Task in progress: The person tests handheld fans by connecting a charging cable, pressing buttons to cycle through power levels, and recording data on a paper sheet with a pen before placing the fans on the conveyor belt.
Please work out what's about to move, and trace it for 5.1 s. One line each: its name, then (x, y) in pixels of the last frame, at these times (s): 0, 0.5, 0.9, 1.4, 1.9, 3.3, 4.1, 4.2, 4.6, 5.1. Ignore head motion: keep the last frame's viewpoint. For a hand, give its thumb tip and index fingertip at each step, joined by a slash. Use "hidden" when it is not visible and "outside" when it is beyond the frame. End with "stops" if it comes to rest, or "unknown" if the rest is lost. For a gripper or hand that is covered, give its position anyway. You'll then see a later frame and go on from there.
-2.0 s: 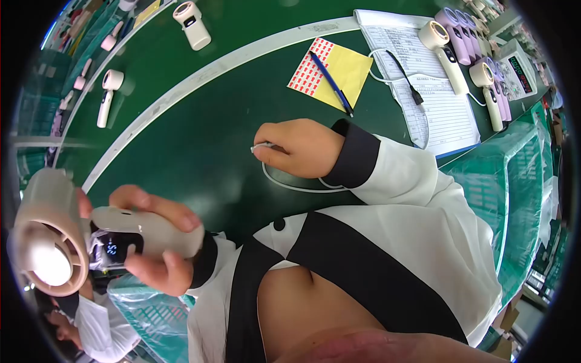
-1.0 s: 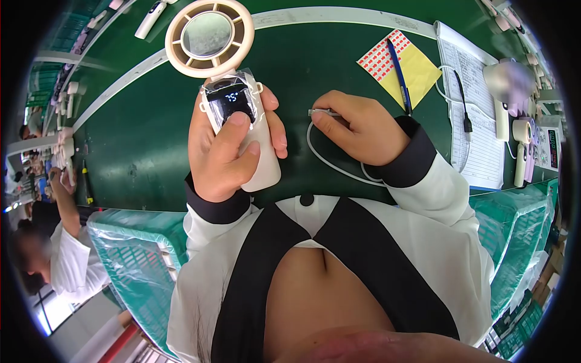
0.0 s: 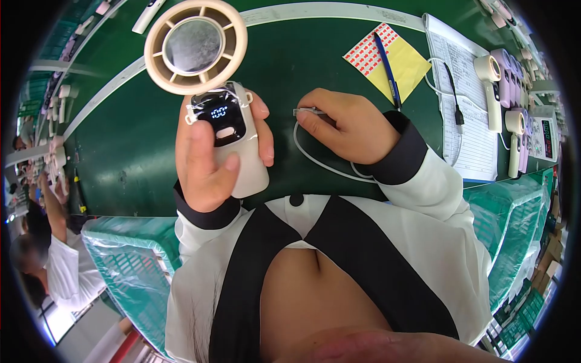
cream handheld fan: (216, 102) (84, 229) (87, 237) (300, 130) (323, 104) (271, 104) (288, 92) (275, 60) outside outside
cream handheld fan: (148, 15) (148, 15) (148, 15) (148, 15) (148, 15) (148, 15) (148, 15) (148, 15) (148, 15) outside
white charging cable: (313, 161) (324, 167) (327, 169) (351, 166) (348, 169) (336, 178) (339, 180) (317, 170) (324, 152) (325, 152)
left hand: (228, 139)/(219, 78) (110, 278)/(91, 180) (115, 330)/(76, 237) (264, 154)/(304, 118) (296, 160)/(293, 118) (282, 135)/(284, 107) (289, 119)/(291, 98) (281, 84)/(284, 70) outside outside
right hand: (307, 120)/(306, 113) (304, 124)/(307, 121) (302, 130)/(307, 131) (361, 83)/(329, 86) (375, 54)/(350, 77) (312, 121)/(316, 131) (310, 110)/(317, 121) (321, 89)/(324, 102) (316, 93)/(324, 96) (312, 101)/(320, 100)

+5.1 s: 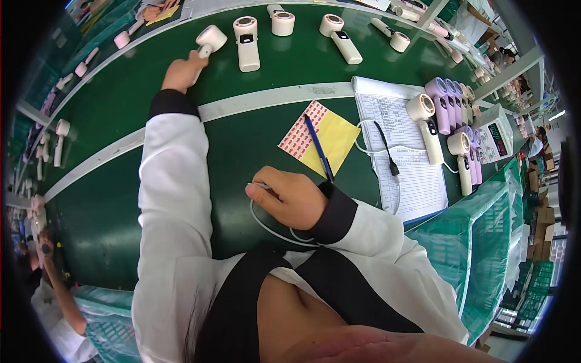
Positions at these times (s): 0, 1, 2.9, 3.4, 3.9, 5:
cream handheld fan: (203, 52) (135, 187) (145, 182) (147, 181) (149, 182) (154, 187)
left hand: (197, 58)/(195, 60) (156, 205)/(142, 166) (160, 218)/(137, 172) (162, 219)/(139, 172) (162, 220)/(139, 168) (153, 212)/(157, 168)
right hand: (254, 192)/(261, 189) (249, 194)/(257, 192) (249, 197)/(256, 192) (249, 198)/(256, 194) (248, 198)/(257, 195) (250, 205)/(257, 201)

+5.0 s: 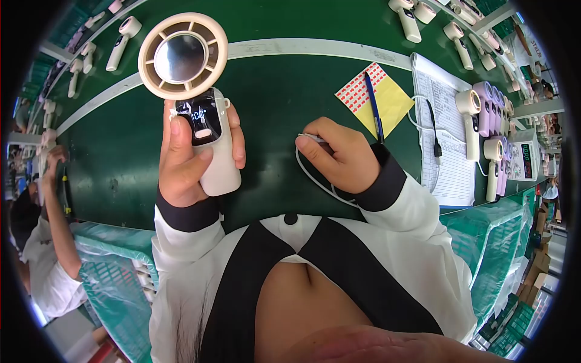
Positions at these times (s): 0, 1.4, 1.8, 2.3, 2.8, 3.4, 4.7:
cream handheld fan: (197, 104) (49, 215) (84, 236) (139, 258) (197, 272) (182, 165) (297, 140)
white charging cable: (316, 181) (332, 194) (335, 199) (332, 198) (337, 203) (334, 198) (320, 207)
left hand: (194, 127)/(209, 79) (74, 239)/(87, 243) (91, 285)/(76, 218) outside/(104, 318) (143, 348)/(120, 312) (164, 212)/(215, 196) (291, 185)/(283, 158)
right hand: (301, 146)/(309, 144) (299, 153)/(309, 151) (299, 155)/(308, 153) (302, 151)/(308, 152) (301, 160)/(309, 158) (317, 131)/(309, 148) (348, 106)/(325, 104)

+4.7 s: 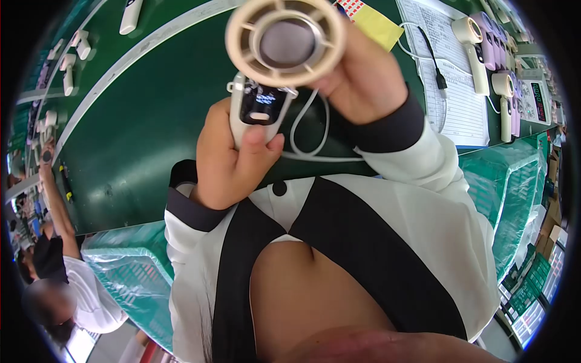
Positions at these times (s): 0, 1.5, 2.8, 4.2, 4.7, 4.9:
cream handheld fan: (268, 82) (197, 98) outside outside hidden hidden
cream handheld fan: (131, 15) (131, 15) (131, 15) outside (241, 32) (234, 46)
cream handheld fan: hidden hidden hidden outside (125, 27) (75, 108)
white charging cable: (307, 152) (288, 151) (304, 146) (281, 116) (300, 153) (300, 153)
left hand: (272, 134)/(256, 105) (219, 138)/(218, 103) outside (224, 34)/(205, 15) (156, 86)/(128, 41) (85, 136)/(81, 77)
right hand: (315, 29)/(290, 35) (244, 107)/(256, 117) (244, 86)/(252, 84) (253, 51)/(261, 26) (255, 54)/(237, 31) (254, 65)/(234, 40)

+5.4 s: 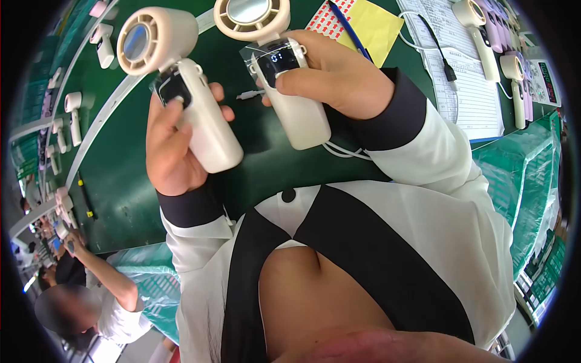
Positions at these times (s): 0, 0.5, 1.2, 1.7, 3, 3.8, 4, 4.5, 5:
cream handheld fan: (280, 65) (278, 62) (281, 65) (278, 73) (268, 82) (113, 209) stops
cream handheld fan: (182, 89) (178, 93) (182, 96) (179, 96) (145, 120) (152, 148) (165, 139) (188, 104) (165, 114)
blue pen: (350, 31) (350, 31) (350, 31) (350, 31) (350, 31) (350, 31) (370, 52) (453, 69) (500, 90)
left hand: (182, 121)/(187, 73) (196, 126)/(180, 68) (196, 135)/(177, 71) (193, 139)/(175, 70) (170, 161)/(139, 82) (157, 191)/(140, 111) (173, 175)/(160, 103) (184, 127)/(189, 87) (161, 121)/(188, 93)
right hand: (284, 83)/(266, 61) (288, 77)/(265, 60) (284, 79)/(256, 54) (284, 87)/(260, 62) (263, 106)/(254, 85) (212, 65)/(230, 53) (338, 35)/(352, 22) (498, 39)/(490, 28) (480, 80)/(469, 78)

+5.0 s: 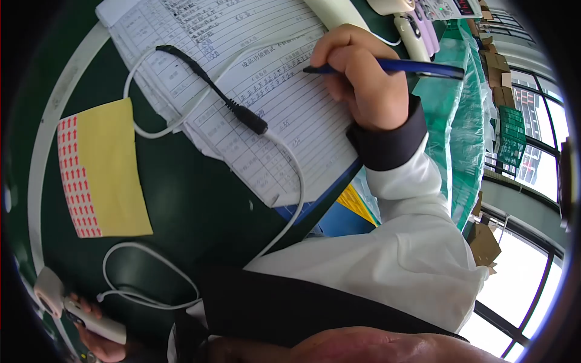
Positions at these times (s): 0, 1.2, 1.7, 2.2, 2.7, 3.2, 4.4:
cream handheld fan: (77, 310) (76, 310) (97, 315) (97, 347) (91, 338) (86, 329) (102, 341)
blue pen: (386, 67) (374, 65) (369, 119) (115, 131) (97, 165) stops
left hand: (83, 331)/(73, 299) (86, 334)/(72, 307) (124, 330)/(81, 302) (122, 354)/(81, 341) unknown
right hand: (335, 58)/(309, 67) (335, 53)/(312, 58) (330, 63)/(313, 51) (155, 117)/(159, 89) (31, 157)/(36, 125) unknown

